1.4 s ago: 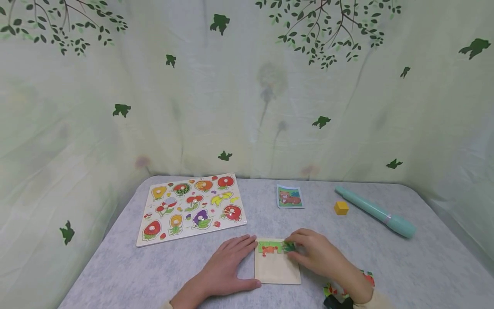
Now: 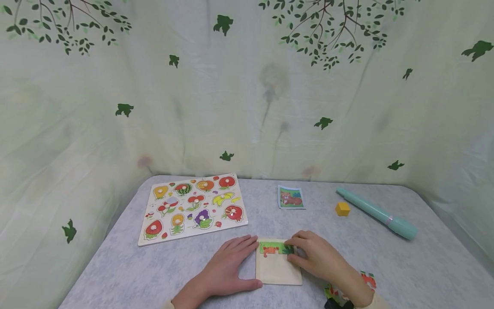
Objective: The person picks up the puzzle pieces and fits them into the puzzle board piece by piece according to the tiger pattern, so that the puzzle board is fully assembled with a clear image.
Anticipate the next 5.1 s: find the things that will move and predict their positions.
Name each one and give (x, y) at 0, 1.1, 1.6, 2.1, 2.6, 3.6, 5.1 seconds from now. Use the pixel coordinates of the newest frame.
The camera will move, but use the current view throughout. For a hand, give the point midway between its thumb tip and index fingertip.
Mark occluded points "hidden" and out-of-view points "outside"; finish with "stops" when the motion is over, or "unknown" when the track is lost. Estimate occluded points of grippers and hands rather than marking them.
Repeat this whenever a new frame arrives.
green and orange tiger cheek puzzle piece: hidden hidden (327, 266) (328, 267) (328, 267) (319, 260) (288, 252)
right hand: (279, 252) (299, 258) (308, 263) (312, 268) (314, 270) (306, 263) (277, 255)

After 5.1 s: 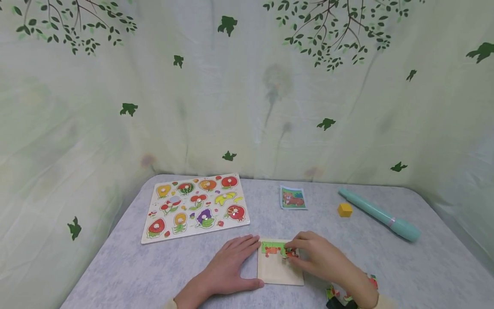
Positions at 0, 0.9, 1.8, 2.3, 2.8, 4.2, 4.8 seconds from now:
green and orange tiger cheek puzzle piece: (289, 252) (273, 255) (269, 257) stops
right hand: (278, 255) (264, 259) (259, 260) stops

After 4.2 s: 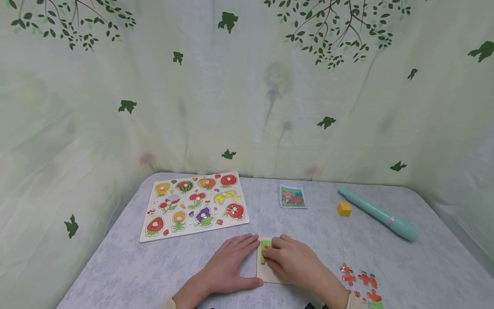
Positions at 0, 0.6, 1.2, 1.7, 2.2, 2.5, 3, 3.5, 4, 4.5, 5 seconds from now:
right hand: (258, 261) (257, 260) (259, 260) (269, 263) (275, 264) (281, 263) (290, 263) (299, 263) (305, 264) (313, 263) (323, 265)

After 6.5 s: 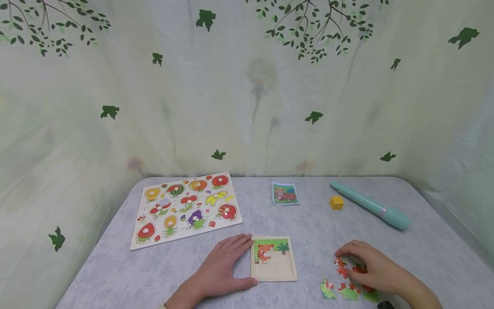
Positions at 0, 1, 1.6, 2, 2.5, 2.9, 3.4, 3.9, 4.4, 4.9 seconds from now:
orange tiger face and body puzzle piece: (341, 268) (340, 266) (336, 263) (334, 260) (329, 255) (325, 252) (319, 251) (311, 248) (306, 248) (300, 250)
right hand: (331, 264) (330, 263) (326, 261) (325, 258) (322, 254) (318, 251) (312, 251) (304, 248) (300, 248) (293, 249)

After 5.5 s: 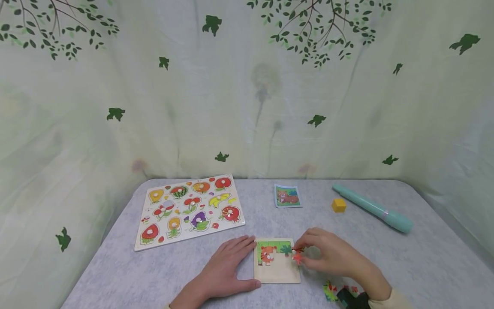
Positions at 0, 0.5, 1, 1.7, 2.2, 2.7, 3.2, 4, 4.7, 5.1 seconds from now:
orange tiger face and body puzzle piece: (298, 257) (292, 257) (286, 257) (280, 259) (277, 260) stops
right hand: (290, 256) (286, 257) (279, 256) (272, 259) stops

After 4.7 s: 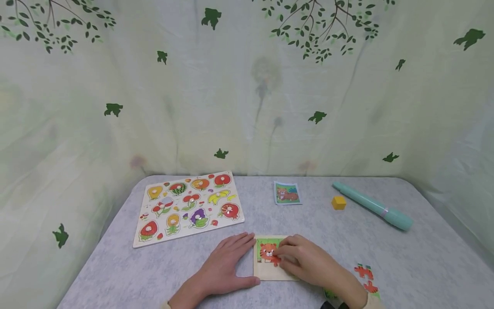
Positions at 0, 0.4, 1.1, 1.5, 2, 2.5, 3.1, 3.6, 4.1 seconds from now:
right hand: (269, 260) (271, 260) (286, 258) (293, 258) (301, 258) (310, 258) (319, 258) (326, 259) (334, 261)

